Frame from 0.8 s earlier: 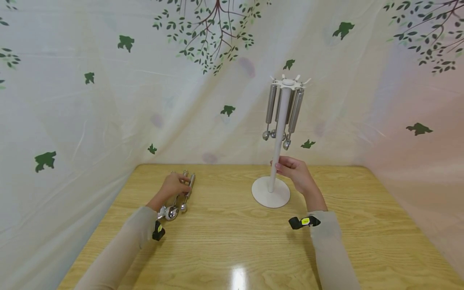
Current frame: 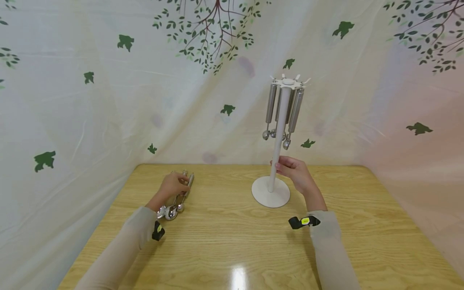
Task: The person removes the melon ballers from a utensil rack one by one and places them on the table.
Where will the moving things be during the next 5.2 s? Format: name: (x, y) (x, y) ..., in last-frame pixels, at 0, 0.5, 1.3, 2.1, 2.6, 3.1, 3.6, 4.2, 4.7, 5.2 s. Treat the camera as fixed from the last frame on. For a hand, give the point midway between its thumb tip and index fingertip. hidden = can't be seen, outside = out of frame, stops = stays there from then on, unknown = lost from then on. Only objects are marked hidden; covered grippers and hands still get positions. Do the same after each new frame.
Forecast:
left hand: (190, 185) (191, 185) (192, 184) (221, 152) (253, 122) (264, 106) (271, 111) (271, 110) (271, 108) (264, 107)

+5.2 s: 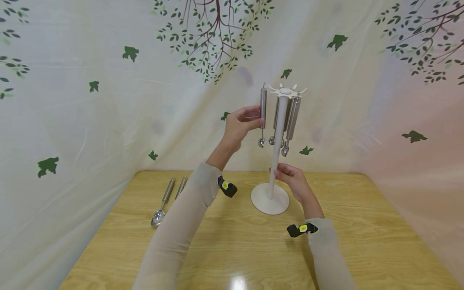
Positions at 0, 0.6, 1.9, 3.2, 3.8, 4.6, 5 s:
small steel melon baller: (262, 118) (243, 134) (207, 179) (197, 194) (197, 198) stops
left hand: (263, 114) (243, 131) (210, 174) (199, 188) (200, 192) stops

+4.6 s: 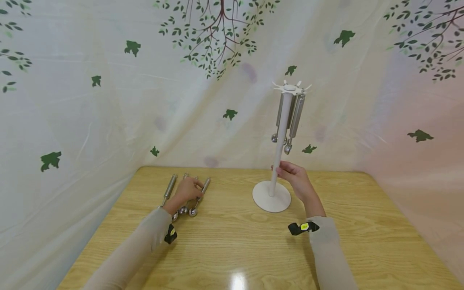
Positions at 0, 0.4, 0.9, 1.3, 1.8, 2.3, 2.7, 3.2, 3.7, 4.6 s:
steel melon baller: (295, 124) (295, 124) (295, 124) (295, 124) (295, 124) (295, 124) (295, 124) (295, 124) (295, 124) (284, 124)
left hand: (204, 191) (202, 192) (201, 191) (202, 188) (209, 183) (228, 171) (253, 153) (275, 130) (284, 121) (284, 122)

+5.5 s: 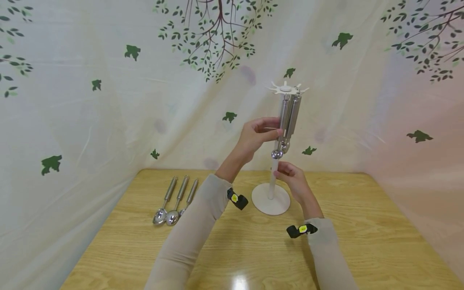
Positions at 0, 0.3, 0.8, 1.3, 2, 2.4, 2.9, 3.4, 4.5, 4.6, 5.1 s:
steel melon baller: (282, 128) (283, 128) (282, 128) (284, 126) (285, 128) (284, 131) (275, 138) (259, 153) (218, 178) (217, 178) (214, 186)
left hand: (281, 126) (281, 126) (281, 126) (282, 123) (283, 125) (282, 127) (275, 134) (259, 149) (220, 174) (218, 174) (215, 180)

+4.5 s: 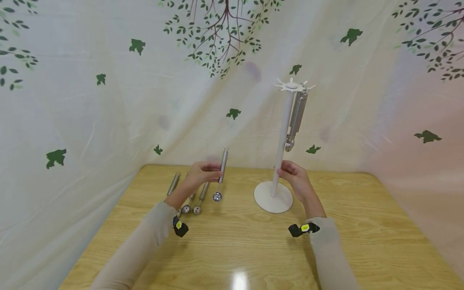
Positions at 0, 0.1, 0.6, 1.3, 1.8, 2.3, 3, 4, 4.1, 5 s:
steel melon baller: (222, 175) (220, 175) (217, 182) (218, 190) (217, 193) (217, 193) (216, 194) stops
left hand: (223, 171) (221, 172) (218, 177) (218, 185) (216, 186) (217, 187) (215, 188) stops

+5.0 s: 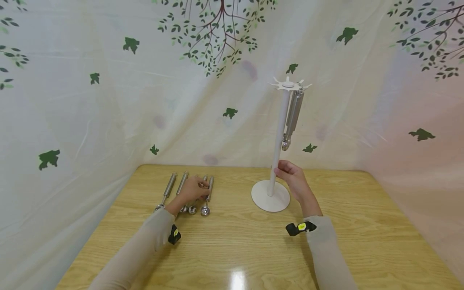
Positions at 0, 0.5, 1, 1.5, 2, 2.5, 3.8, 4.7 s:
left hand: (210, 189) (210, 188) (213, 181) (238, 171) (268, 142) (283, 124) (292, 118) (295, 118)

